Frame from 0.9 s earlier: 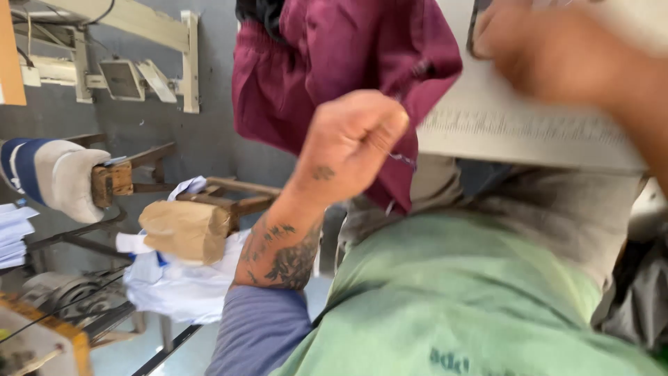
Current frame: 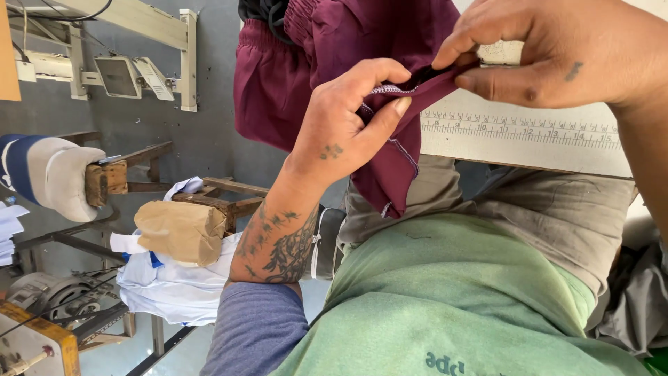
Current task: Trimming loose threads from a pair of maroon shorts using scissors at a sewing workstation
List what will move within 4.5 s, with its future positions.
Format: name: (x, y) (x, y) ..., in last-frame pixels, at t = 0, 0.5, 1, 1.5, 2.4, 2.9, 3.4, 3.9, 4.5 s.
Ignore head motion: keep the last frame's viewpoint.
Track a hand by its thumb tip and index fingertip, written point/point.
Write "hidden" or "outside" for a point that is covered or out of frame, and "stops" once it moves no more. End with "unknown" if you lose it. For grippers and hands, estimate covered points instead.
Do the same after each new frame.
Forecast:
maroon shorts: (344, 63) (367, 66) (362, 71) (363, 74) (360, 79) stops
left hand: (402, 100)/(406, 78) (456, 109)/(457, 95) (449, 111)/(454, 60) (432, 103)/(426, 120) (436, 118)/(444, 127) (432, 125)/(440, 129) (439, 122)/(431, 139) (445, 127)/(445, 133) (438, 125)/(444, 113)
right hand: (460, 81)/(438, 67) (491, 89)/(491, 79) (476, 83)/(474, 85) (497, 83)/(502, 97) (465, 115)/(468, 115) (472, 110)/(490, 126) (481, 123)/(485, 118) (481, 114)/(492, 109) (470, 112)/(481, 120)

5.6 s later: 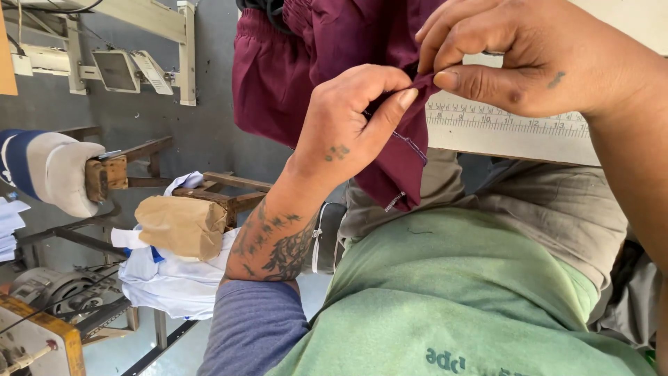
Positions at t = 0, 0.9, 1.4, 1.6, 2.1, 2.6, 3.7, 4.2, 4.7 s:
maroon shorts: (339, 63) (371, 71) (356, 58) (351, 64) (359, 62) (354, 58) (362, 57) stops
left hand: (410, 92)/(410, 91) (494, 114)/(487, 106) (445, 47)/(444, 66) (460, 60)/(453, 66) (462, 54)/(456, 73) (453, 50)/(433, 84) (458, 54)/(432, 92) (463, 62)/(452, 76) (452, 57)/(436, 91)
right hand: (441, 83)/(432, 85) (536, 81)/(505, 63) (486, 60)/(474, 55) (487, 48)/(475, 47) (475, 58)/(477, 66) (512, 42)/(517, 47) (473, 57)/(473, 63) (473, 55)/(487, 80) (501, 68)/(510, 75)

